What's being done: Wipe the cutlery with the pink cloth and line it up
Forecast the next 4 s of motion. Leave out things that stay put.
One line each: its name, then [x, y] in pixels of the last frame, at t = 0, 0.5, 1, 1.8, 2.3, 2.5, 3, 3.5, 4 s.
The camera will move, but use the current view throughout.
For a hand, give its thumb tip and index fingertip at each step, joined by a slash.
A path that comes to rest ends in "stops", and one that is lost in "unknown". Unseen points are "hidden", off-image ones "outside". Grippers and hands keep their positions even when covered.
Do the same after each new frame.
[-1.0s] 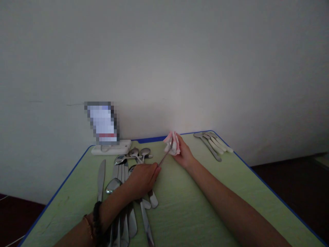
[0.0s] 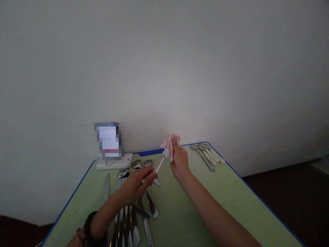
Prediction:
pink and white striped cloth: [170, 146] [156, 148] [148, 168] [167, 176] [184, 162] [184, 162] [184, 162] [184, 162] [173, 162]
steel spoon: [162, 161] [157, 148] [147, 162] [148, 166] [204, 155] [203, 155] [204, 155] [201, 154] [204, 157]
left hand: [156, 174]/[152, 183] [152, 167]/[145, 177] [134, 133]/[142, 135] [123, 140]/[124, 150] [181, 175]/[182, 160] [180, 181]/[183, 164] [181, 184]/[183, 168] [181, 184]/[182, 168] [155, 177]/[156, 173]
right hand: [175, 138]/[170, 146] [158, 139]/[158, 149] [142, 161]/[146, 168] [158, 181]/[159, 159] [202, 156]/[201, 152] [202, 156]/[202, 150] [201, 154]/[201, 154] [199, 154]/[199, 153] [171, 171]/[168, 162]

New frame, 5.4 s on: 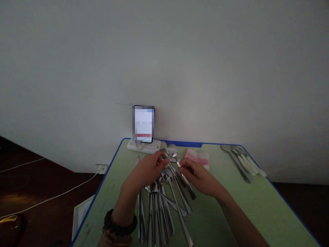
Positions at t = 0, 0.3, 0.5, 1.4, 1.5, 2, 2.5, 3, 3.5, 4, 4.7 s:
pink and white striped cloth: [197, 159] [197, 159] [197, 159] [197, 159] [197, 159] [194, 159] [203, 162] [214, 185] [199, 163] [207, 157] [216, 172]
steel spoon: [174, 162] [175, 160] [176, 161] [197, 165] [196, 163] [178, 157] [186, 161] [183, 167] [182, 168] [182, 173] [179, 170]
left hand: [168, 159]/[167, 162] [176, 154]/[174, 159] [177, 156]/[178, 159] [196, 144]/[193, 149] [195, 143]/[191, 149] [191, 143]/[187, 148] [202, 152]/[195, 166] [214, 177]/[202, 154] [212, 161]/[202, 164] [209, 161]/[198, 163] [198, 151]/[194, 149]
right hand: [181, 168]/[180, 172] [179, 164]/[181, 171] [180, 162]/[182, 169] [199, 163]/[200, 177] [200, 165]/[198, 178] [194, 180]/[191, 165] [229, 147]/[222, 146] [247, 155]/[233, 152] [256, 134]/[232, 137] [236, 148]/[225, 142] [246, 167]/[238, 177]

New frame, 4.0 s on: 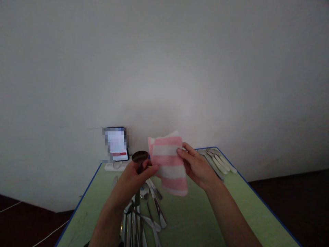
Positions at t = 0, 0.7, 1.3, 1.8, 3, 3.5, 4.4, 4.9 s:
pink and white striped cloth: [169, 163] [174, 175] [170, 172] [168, 172] [179, 169] [191, 208] [178, 155] [186, 187]
steel spoon: [138, 182] [138, 180] [141, 178] [146, 176] [158, 178] [163, 200] [169, 166] [157, 178]
left hand: [157, 165]/[152, 170] [150, 159]/[153, 157] [157, 164]/[160, 167] [158, 163]/[158, 182] [154, 183]/[154, 196] [157, 200]/[153, 217] [169, 169]/[171, 182] [153, 181]/[146, 191]
right hand: [177, 150]/[174, 147] [186, 165]/[174, 174] [174, 169]/[174, 164] [175, 158]/[167, 164] [174, 165]/[172, 167] [179, 206]/[181, 205] [178, 144]/[172, 147] [178, 179]/[176, 181]

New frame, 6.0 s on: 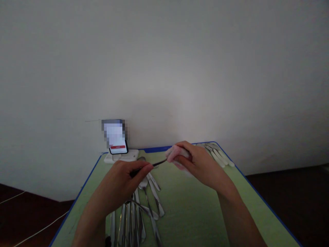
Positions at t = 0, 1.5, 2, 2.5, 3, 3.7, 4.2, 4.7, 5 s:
pink and white striped cloth: [178, 156] [180, 192] [174, 172] [176, 146] [178, 154] [177, 145] [175, 158] [174, 156] [172, 156]
steel spoon: [157, 164] [154, 184] [153, 174] [165, 157] [160, 156] [166, 154] [167, 162] [167, 166] [165, 166]
left hand: [153, 167]/[150, 177] [149, 183]/[137, 199] [146, 176]/[141, 188] [163, 158]/[164, 162] [155, 161]/[156, 164] [164, 153]/[165, 154] [165, 166]/[164, 168] [164, 176]/[167, 171] [163, 176]/[165, 174]
right hand: [176, 154]/[172, 152] [173, 187]/[170, 190] [170, 165]/[164, 170] [181, 138]/[172, 136] [175, 146]/[169, 146] [179, 135]/[171, 135] [176, 152]/[171, 151] [176, 148]/[171, 149] [173, 149]/[169, 149]

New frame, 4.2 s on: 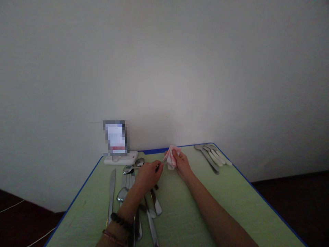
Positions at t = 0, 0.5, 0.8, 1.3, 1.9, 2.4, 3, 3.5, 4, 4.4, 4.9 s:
left hand: [162, 164]/[162, 167] [162, 174]/[165, 170] [160, 174]/[163, 173] [162, 174]/[162, 177] [162, 170]/[161, 175] [157, 163]/[158, 159] [159, 168]/[162, 166] [160, 172]/[162, 170] stops
right hand: [173, 150]/[168, 150] [173, 146]/[169, 148] [170, 147]/[167, 148] [168, 149]/[165, 149] [167, 152]/[164, 150] [177, 144]/[174, 144] [174, 147]/[173, 147] [178, 143]/[172, 145] [177, 147]/[172, 146] [185, 142]/[172, 143] [171, 146]/[168, 150]

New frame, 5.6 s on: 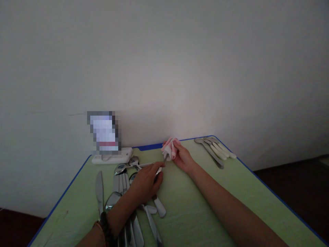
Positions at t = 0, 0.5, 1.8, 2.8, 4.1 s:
left hand: [161, 173]/[165, 167] [161, 171]/[165, 172] [164, 175]/[161, 180] [166, 180]/[169, 167] [164, 185]/[160, 188]
right hand: [173, 141]/[169, 140] [169, 143]/[165, 143] [166, 145]/[164, 145] [174, 138]/[173, 140] [169, 141]/[167, 146]

